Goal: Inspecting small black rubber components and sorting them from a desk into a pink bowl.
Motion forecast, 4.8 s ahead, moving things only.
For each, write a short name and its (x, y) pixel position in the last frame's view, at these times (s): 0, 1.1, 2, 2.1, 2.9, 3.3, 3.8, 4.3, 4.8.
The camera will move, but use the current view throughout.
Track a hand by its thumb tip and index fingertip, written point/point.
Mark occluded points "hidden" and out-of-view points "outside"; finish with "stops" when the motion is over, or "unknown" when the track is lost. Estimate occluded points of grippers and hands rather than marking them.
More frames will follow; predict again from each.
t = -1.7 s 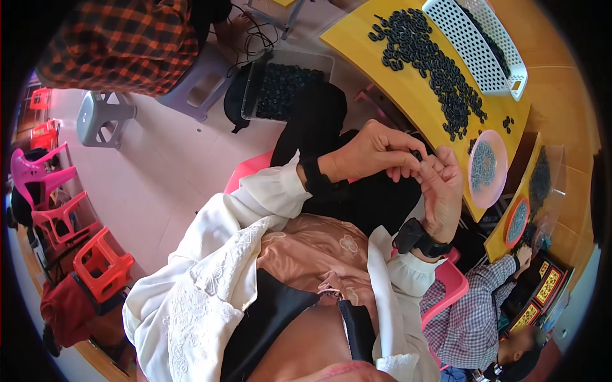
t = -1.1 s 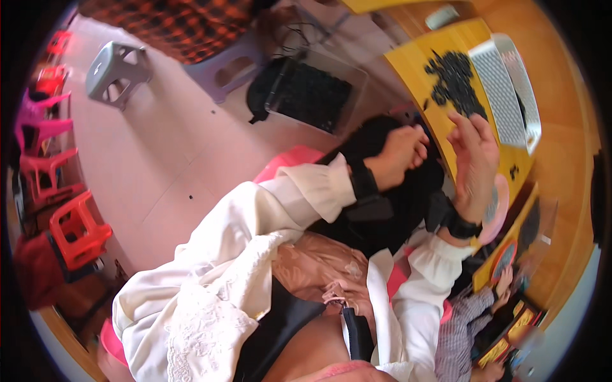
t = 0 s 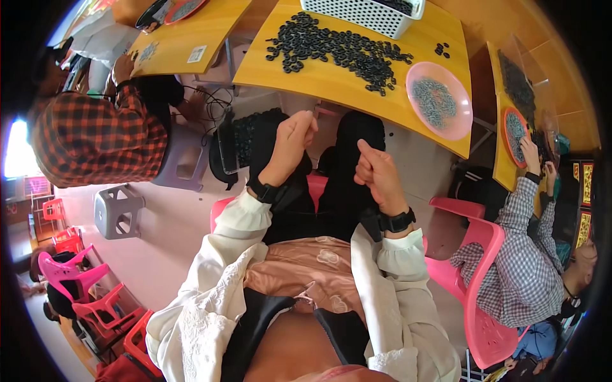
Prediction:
small black plastic insert: hidden hidden hidden hidden (334, 94) (313, 78) (321, 82) (328, 85) (345, 99)
left hand: (307, 121)/(310, 141) (373, 76)/(371, 60) (352, 88)/(353, 80) (351, 89)/(352, 81) (329, 101)/(335, 93) (314, 90)/(322, 86) (297, 85)/(305, 83) (321, 89)/(326, 88) (338, 101)/(342, 101)
right hand: (363, 149)/(374, 174) (427, 120)/(430, 144) (406, 109)/(408, 129) (402, 106)/(404, 126) (342, 97)/(336, 102) (321, 85)/(317, 92) (381, 87)/(385, 85) (445, 118)/(453, 116) (451, 94)/(446, 89)

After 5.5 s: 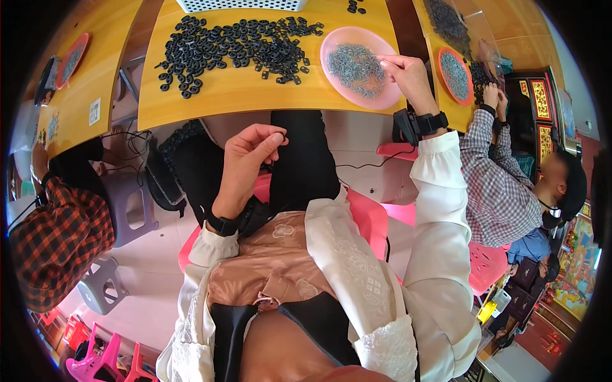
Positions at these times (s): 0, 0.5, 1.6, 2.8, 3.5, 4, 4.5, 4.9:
small black plastic insert: (285, 135) (264, 135) (253, 146) (249, 154) (237, 154) (185, 146) (171, 153) (172, 150)
black oval cord-lock shell: hidden hidden hidden hidden hidden (204, 91) (200, 113) (208, 105)
tiny metal spring: hidden hidden (258, 145) (253, 151) (239, 152) hidden hidden hidden
left hand: (276, 144)/(281, 139) (261, 146)/(268, 138) (250, 155)/(256, 146) (246, 163)/(251, 152) (232, 165)/(238, 156) (184, 159)/(188, 148) (170, 165)/(173, 154) (172, 162)/(175, 153)
right hand: (385, 71)/(379, 64) (330, 103)/(318, 92) (268, 152)/(259, 129) (262, 158)/(264, 152) (248, 160)/(249, 157) (219, 108)/(215, 95) (215, 124)/(209, 114) (211, 113)/(216, 104)

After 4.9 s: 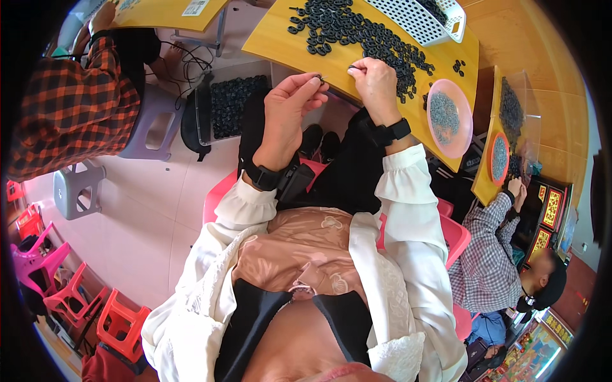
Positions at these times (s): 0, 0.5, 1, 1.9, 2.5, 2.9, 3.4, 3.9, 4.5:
small black plastic insert: (319, 78) (320, 80) (327, 82) (339, 88) hidden hidden hidden hidden hidden
black oval cord-lock shell: (352, 68) (333, 77) (334, 79) (347, 87) (356, 112) (356, 115) (367, 109) hidden hidden
left hand: (314, 88)/(317, 83) (315, 92)/(318, 85) (324, 93)/(326, 88) (337, 101)/(337, 90) (349, 125)/(359, 110) (352, 127)/(359, 112) (366, 130)/(370, 108) (285, 89)/(285, 82) (307, 94)/(307, 86)
right hand: (350, 76)/(356, 71) (340, 86)/(333, 83) (340, 89)/(335, 83) (357, 97)/(359, 76) (367, 122)/(373, 97) (367, 124)/(378, 103) (378, 120)/(386, 106) (374, 127)/(372, 117) (414, 106)/(419, 104)

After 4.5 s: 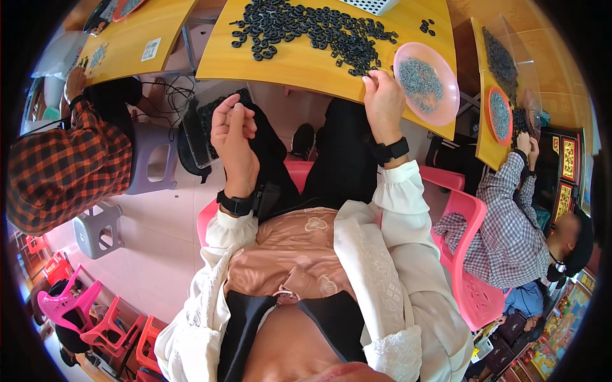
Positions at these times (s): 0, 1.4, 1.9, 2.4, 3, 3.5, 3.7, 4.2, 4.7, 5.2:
small black plastic insert: hidden (333, 112) (333, 114) (327, 115) (326, 121) (325, 123) (325, 123) (326, 125) (320, 125) (276, 100)
tiny metal spring: hidden hidden hidden hidden (328, 120) (327, 120) (327, 120) (326, 123) (322, 123) (280, 99)
left hand: (238, 113)/(238, 105) (323, 116)/(332, 112) (324, 116)/(331, 111) (316, 121)/(323, 111) (320, 128)/(326, 115) (319, 130)/(326, 117) (320, 130)/(326, 119) (319, 131)/(325, 121) (315, 131)/(320, 122) (271, 110)/(274, 100)
right hand: (367, 84)/(373, 81) (441, 107)/(442, 107) (432, 103)/(434, 103) (426, 100)/(429, 97) (339, 129)/(340, 123) (338, 131)/(338, 123) (336, 129)/(339, 123) (335, 129)/(338, 125) (328, 129)/(331, 126) (304, 87)/(298, 73)

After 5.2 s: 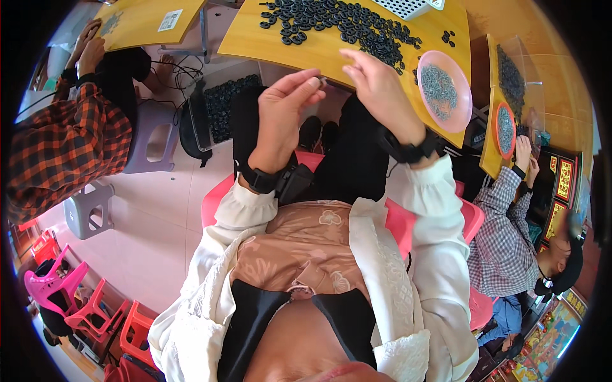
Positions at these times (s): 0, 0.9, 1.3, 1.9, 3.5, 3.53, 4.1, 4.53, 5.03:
small black plastic insert: (321, 81) (309, 80) (307, 81) (310, 79) hidden hidden hidden hidden hidden
black oval cord-lock shell: hidden (341, 50) (322, 67) (318, 74) (327, 88) (327, 89) (324, 91) (324, 87) hidden
tiny metal spring: (325, 81) (313, 78) (310, 79) hidden hidden hidden hidden hidden hidden
left hand: (315, 91)/(318, 81) (301, 89)/(303, 79) (299, 89)/(301, 80) (303, 89)/(304, 79) (325, 105)/(330, 85) (325, 106)/(330, 86) (325, 105)/(332, 93) (329, 105)/(333, 88) (259, 87)/(247, 76)
right hand: (350, 74)/(345, 59) (331, 57)/(340, 52) (327, 74)/(321, 76) (325, 81)/(317, 77) (336, 95)/(336, 73) (336, 96)/(336, 73) (333, 100)/(339, 76) (336, 96)/(340, 75) (341, 77)/(338, 64)

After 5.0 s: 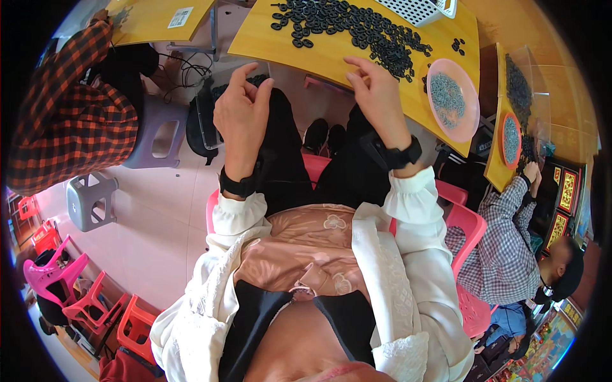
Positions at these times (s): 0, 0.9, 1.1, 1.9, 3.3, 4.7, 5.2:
left hand: (268, 91)/(256, 80) (286, 95)/(278, 86) (315, 111)/(309, 105) (312, 92)/(312, 94) (334, 93)/(334, 92) (382, 102)/(385, 94) (384, 101)/(389, 101)
right hand: (350, 83)/(347, 69) (375, 112)/(376, 109) (377, 132)/(378, 130) (375, 104)/(373, 98) (379, 127)/(381, 123) (392, 99)/(385, 105) (469, 125)/(471, 125)

